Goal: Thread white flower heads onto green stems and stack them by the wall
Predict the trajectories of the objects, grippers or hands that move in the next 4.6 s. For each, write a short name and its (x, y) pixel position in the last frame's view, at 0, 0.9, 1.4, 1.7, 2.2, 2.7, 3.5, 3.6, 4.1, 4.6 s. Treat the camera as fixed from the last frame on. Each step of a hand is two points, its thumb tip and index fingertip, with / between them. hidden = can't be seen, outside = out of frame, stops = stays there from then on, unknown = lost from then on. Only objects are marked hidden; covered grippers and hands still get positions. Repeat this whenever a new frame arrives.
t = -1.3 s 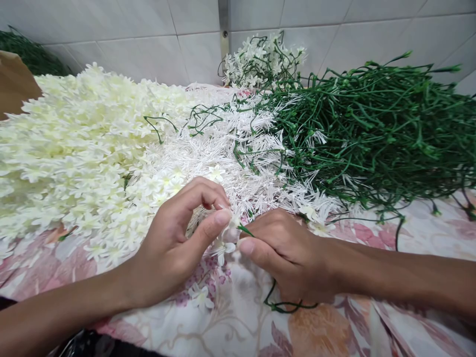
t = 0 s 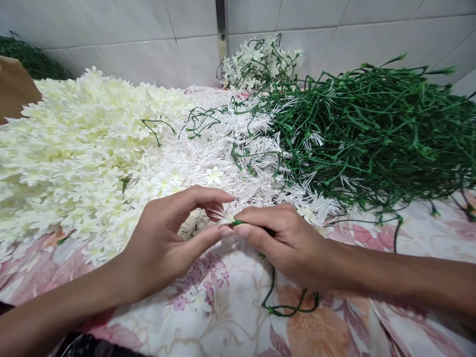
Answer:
green branched stem: (238, 224) (237, 220) (236, 220) (235, 220) (235, 223) (237, 226) (236, 225) (236, 225) (235, 225) (240, 209)
white flower head: (225, 218) (227, 215) (225, 219) (224, 221) (227, 225) (230, 228) (230, 227) (230, 227) (230, 227) (233, 216)
left hand: (226, 228)/(233, 203) (223, 216)/(227, 221) (219, 217)/(224, 222) (214, 219)/(225, 223) (217, 218)/(225, 225) (222, 222)/(229, 227) (223, 219)/(227, 227) (221, 218)/(227, 228) (222, 219)/(229, 228) (230, 226)/(236, 214)
right hand: (233, 227)/(258, 250) (237, 227)/(248, 247) (235, 224)/(255, 246) (235, 225)/(255, 245) (234, 227)/(256, 245) (238, 229)/(265, 249) (238, 228)/(255, 251) (238, 228)/(252, 251) (236, 232)/(246, 255) (240, 214)/(259, 240)

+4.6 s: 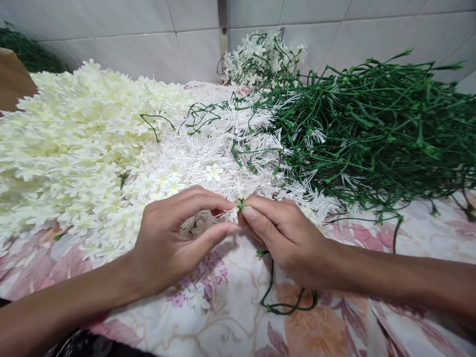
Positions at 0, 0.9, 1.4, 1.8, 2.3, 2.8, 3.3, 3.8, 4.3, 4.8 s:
green branched stem: (240, 206) (236, 216) (234, 216) (234, 218) (232, 220) (234, 217) (237, 214) (239, 208) (237, 211) (236, 213)
white flower head: (233, 213) (226, 216) (224, 218) (224, 219) (224, 223) (226, 219) (230, 216) (229, 208) stops
left hand: (230, 222)/(236, 211) (213, 211)/(226, 217) (212, 214)/(224, 218) (212, 214)/(223, 220) (213, 216)/(224, 222) (217, 214)/(225, 219) (220, 211)/(230, 211) (232, 221)/(237, 204) (221, 210)/(228, 216) (218, 212)/(226, 221)
right hand: (240, 210)/(258, 237) (237, 221)/(249, 240) (234, 221)/(252, 239) (233, 222)/(251, 239) (232, 225)/(252, 241) (233, 222)/(246, 237) (243, 216)/(239, 232) (245, 209)/(243, 223) (243, 216)/(244, 233) (238, 216)/(241, 237)

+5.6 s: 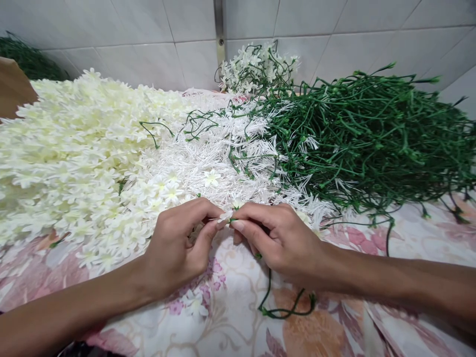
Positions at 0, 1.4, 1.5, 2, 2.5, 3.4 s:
white flower head: (226, 217) (229, 212) (226, 214) (230, 211) (229, 215) (243, 209)
left hand: (215, 218)/(224, 227) (227, 218)/(228, 198) (237, 231)/(232, 188) (226, 217)/(229, 220) (233, 216)/(228, 224) (192, 208)/(209, 207)
right hand: (236, 222)/(237, 240) (239, 213)/(247, 239) (238, 217)/(247, 240) (238, 214)/(244, 242) (236, 217)/(239, 245) (248, 205)/(250, 234)

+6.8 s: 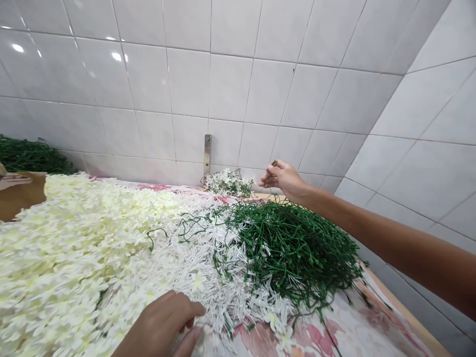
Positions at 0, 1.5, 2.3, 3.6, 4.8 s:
green branched stem: hidden (256, 262) (248, 355) outside outside
left hand: (195, 321)/(205, 316) (177, 328)/(186, 330) outside (188, 348)/outside (189, 345)/outside
right hand: (262, 163)/(259, 166) (253, 259)/(251, 275) outside/(238, 353) outside outside

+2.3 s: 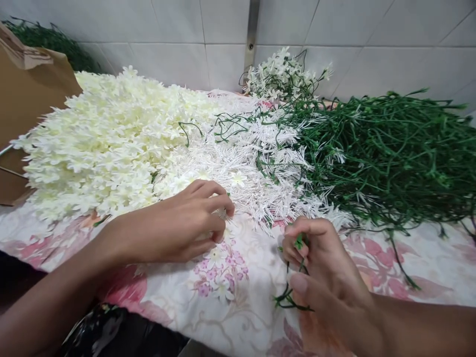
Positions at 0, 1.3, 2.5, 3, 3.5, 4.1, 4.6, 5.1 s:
green branched stem: (300, 243) (291, 243) (285, 250) (286, 249) (291, 233) (279, 241) (278, 234) (277, 235)
white flower head: hidden hidden hidden (227, 230) (228, 199) (262, 223) (268, 230) (266, 234)
left hand: (217, 238)/(212, 244) (229, 223)/(227, 233) (229, 222)/(223, 231) (234, 228)/(217, 234) (234, 187)/(228, 196) (261, 213)/(258, 221) (264, 225)/(261, 234) (256, 232)/(257, 235)
right hand: (293, 260)/(286, 238) (282, 252)/(282, 253) (277, 253)/(282, 261) (281, 251)/(283, 260) (290, 235)/(285, 260) (286, 234)/(281, 254) (286, 231)/(284, 249) (285, 235)/(290, 255)

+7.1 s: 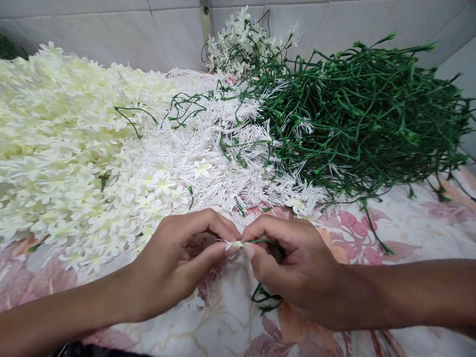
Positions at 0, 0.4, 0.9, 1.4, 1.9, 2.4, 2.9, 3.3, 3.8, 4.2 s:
green branched stem: (248, 242) (243, 231) (237, 238) (235, 243) (234, 242) (233, 242) (236, 235) (235, 235) (236, 237) (237, 239)
white flower head: (234, 246) (224, 237) (226, 242) stops
left hand: (228, 245)/(236, 249) (220, 230)/(224, 235) (217, 236)/(223, 240) (217, 242)/(223, 247) (218, 238)/(226, 242) (218, 240)/(224, 245) (217, 234)/(228, 239) (216, 236)/(226, 238) (220, 230)/(227, 237) (219, 233)/(227, 241)
right hand: (248, 247)/(257, 265) (244, 228)/(257, 264) (242, 232)/(256, 263) (238, 241)/(255, 270) (240, 243)/(260, 271) (238, 244)/(261, 271) (242, 229)/(259, 263) (242, 228)/(256, 263) (240, 229)/(261, 267) (240, 235)/(257, 267)

